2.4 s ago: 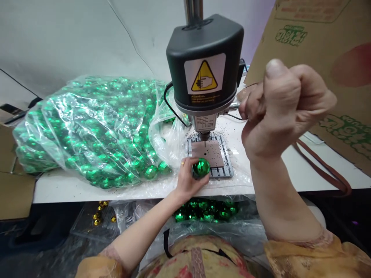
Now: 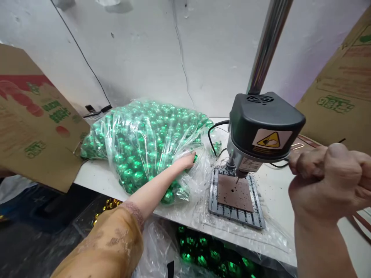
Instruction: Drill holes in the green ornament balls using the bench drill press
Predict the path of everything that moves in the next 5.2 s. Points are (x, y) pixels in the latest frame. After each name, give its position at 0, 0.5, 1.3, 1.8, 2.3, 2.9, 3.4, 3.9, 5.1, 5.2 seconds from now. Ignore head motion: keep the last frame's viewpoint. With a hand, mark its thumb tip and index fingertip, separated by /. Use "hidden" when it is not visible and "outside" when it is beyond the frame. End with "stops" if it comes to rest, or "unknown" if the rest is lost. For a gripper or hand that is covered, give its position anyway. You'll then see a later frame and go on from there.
green ornament ball: (195, 158) (201, 170) (225, 186) (230, 182) (234, 185) (235, 185) (235, 186) (235, 186) (228, 261) hidden
left hand: (195, 164)/(198, 155) (202, 169)/(203, 159) (229, 191)/(223, 178) (233, 185)/(230, 171) (240, 192)/(233, 178) (242, 193)/(235, 177) (242, 193)/(236, 177) (242, 193)/(236, 177) (227, 276)/(230, 258) outside/(222, 260)
right hand: (325, 148)/(329, 180) (325, 150)/(328, 179) (335, 147)/(323, 178) (337, 147)/(329, 179) (337, 147)/(329, 178) (333, 144)/(330, 177) (325, 164)/(328, 195) (312, 173)/(318, 200) (337, 140)/(337, 171) (337, 140)/(336, 171)

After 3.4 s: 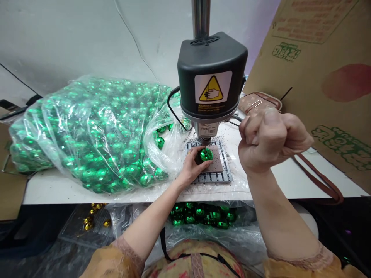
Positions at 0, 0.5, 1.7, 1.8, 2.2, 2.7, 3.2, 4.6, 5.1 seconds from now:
green ornament ball: (206, 155) (206, 155) (207, 217) hidden hidden hidden hidden hidden hidden
green ornament ball: hidden hidden hidden hidden (153, 146) (162, 135) (180, 145) (208, 155) (207, 155)
left hand: (212, 160)/(206, 147) (212, 160)/(206, 148) (207, 227)/(209, 214) (201, 231)/(204, 216) (187, 196)/(195, 194) (165, 140)/(167, 132) (176, 137)/(180, 135) (209, 161)/(204, 147) (210, 162)/(205, 148)
right hand: (267, 111)/(270, 143) (256, 125)/(263, 150) (277, 78)/(276, 117) (277, 78)/(275, 116) (275, 80)/(266, 120) (276, 79)/(266, 122) (275, 80)/(268, 121) (275, 81)/(273, 122) (272, 99)/(270, 136)

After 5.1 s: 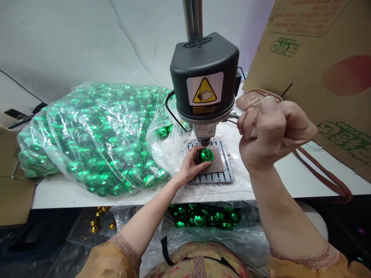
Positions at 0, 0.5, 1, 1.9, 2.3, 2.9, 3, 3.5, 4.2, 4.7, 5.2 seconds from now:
green ornament ball: (206, 156) (205, 156) (206, 156) (210, 223) hidden hidden hidden hidden hidden hidden hidden
green ornament ball: (163, 132) (163, 132) (163, 132) (163, 132) (163, 132) (167, 131) (166, 129) (187, 150) (205, 153) (208, 156) (207, 155)
left hand: (211, 163)/(205, 148) (210, 163)/(205, 148) (211, 163)/(205, 149) (214, 236)/(217, 221) (206, 220)/(207, 219) (171, 133)/(171, 128) (170, 133)/(171, 128) (187, 148)/(180, 142) (206, 158)/(200, 145) (211, 162)/(203, 150) (211, 161)/(203, 149)
right hand: (265, 98)/(267, 135) (257, 118)/(266, 145) (253, 129)/(264, 152) (272, 73)/(272, 113) (268, 78)/(266, 117) (265, 78)/(258, 120) (266, 79)/(259, 122) (267, 82)/(261, 123) (267, 83)/(268, 122) (266, 83)/(269, 123) (263, 85)/(269, 125)

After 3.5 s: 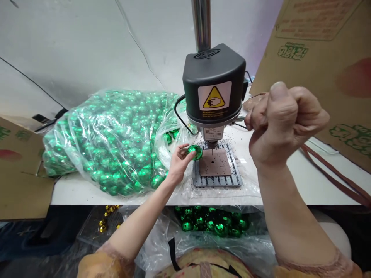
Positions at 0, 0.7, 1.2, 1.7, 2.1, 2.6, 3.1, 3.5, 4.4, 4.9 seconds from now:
green ornament ball: (195, 152) (212, 155) (216, 159) (215, 158) (215, 158) (215, 158) (214, 158) (214, 159) hidden hidden
left hand: (195, 151)/(188, 145) (214, 161)/(207, 148) (219, 165)/(211, 153) (218, 164)/(211, 152) (218, 164)/(211, 152) (218, 164)/(211, 153) (219, 164)/(211, 152) (219, 162)/(210, 153) (197, 214)/(203, 219) (180, 138)/(184, 131)
right hand: (273, 89)/(269, 126) (272, 90)/(276, 125) (272, 90)/(277, 126) (269, 91)/(276, 129) (267, 114)/(276, 144) (264, 125)/(273, 150) (259, 134)/(269, 156) (268, 97)/(271, 132) (271, 79)/(272, 114) (272, 79)/(267, 117)

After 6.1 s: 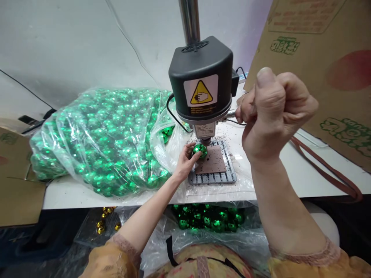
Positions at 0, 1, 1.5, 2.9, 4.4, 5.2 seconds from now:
green ornament ball: (199, 152) (209, 156) (209, 156) (213, 207) hidden hidden
green ornament ball: hidden hidden hidden hidden (179, 143) (201, 151)
left hand: (202, 151)/(196, 144) (213, 163)/(205, 150) (213, 164)/(205, 150) (215, 215)/(213, 203) (177, 139)/(178, 134) (205, 152)/(200, 142)
right hand: (262, 71)/(263, 114) (261, 76)/(267, 118) (256, 109)/(265, 139) (263, 68)/(265, 109) (264, 70)/(259, 113) (263, 75)/(267, 116)

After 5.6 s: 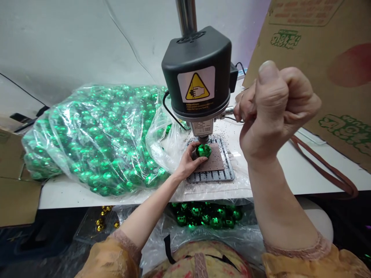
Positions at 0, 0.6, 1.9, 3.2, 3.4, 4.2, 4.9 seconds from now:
green ornament ball: (203, 151) (204, 154) (206, 155) (203, 163) (217, 217) hidden hidden
green ornament ball: hidden hidden hidden hidden hidden (168, 130) (182, 143)
left hand: (208, 157)/(202, 144) (209, 159)/(202, 147) (211, 161)/(203, 148) (211, 171)/(201, 159) (216, 229)/(218, 213) (167, 136)/(174, 128) (181, 138)/(184, 134)
right hand: (264, 65)/(267, 112) (265, 68)/(266, 113) (255, 108)/(265, 137) (258, 54)/(263, 98) (259, 53)/(263, 98) (259, 59)/(254, 104) (262, 61)/(258, 107)

